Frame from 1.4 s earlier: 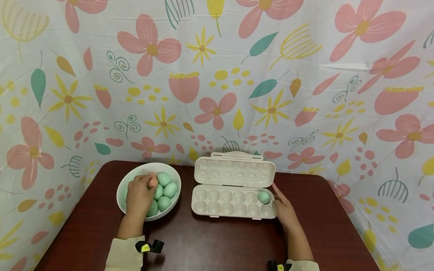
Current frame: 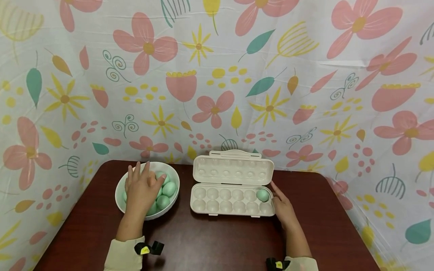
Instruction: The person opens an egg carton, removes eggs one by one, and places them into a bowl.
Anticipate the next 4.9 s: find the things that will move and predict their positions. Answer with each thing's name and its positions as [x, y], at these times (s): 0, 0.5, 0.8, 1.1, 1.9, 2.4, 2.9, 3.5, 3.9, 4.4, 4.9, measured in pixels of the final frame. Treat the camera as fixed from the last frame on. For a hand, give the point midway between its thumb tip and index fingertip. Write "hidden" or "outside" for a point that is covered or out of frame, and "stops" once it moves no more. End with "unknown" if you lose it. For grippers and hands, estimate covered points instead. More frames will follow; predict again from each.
left hand: [164, 169] [176, 171] [190, 175] [196, 177] [236, 188] [257, 193] [268, 195] [273, 199] [272, 195] stops

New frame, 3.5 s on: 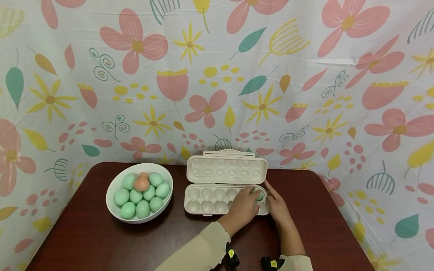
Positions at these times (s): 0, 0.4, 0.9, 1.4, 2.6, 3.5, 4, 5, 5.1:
mint green egg: [258, 195] [259, 195] [259, 195] [259, 195] [259, 191] [249, 187] [238, 186] [200, 182] [194, 182]
left hand: [267, 197] [266, 193] [267, 194] [267, 194] [267, 191] [258, 188] [247, 187] [210, 182] [205, 181]

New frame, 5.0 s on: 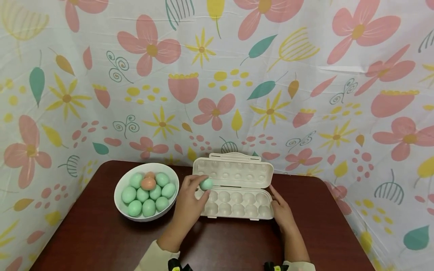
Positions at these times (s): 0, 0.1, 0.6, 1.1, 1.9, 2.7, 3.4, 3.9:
mint green egg: [206, 184] [200, 183] [179, 180] [167, 180] [160, 188] stops
left hand: [216, 184] [211, 183] [189, 178] [176, 178] [169, 186] stops

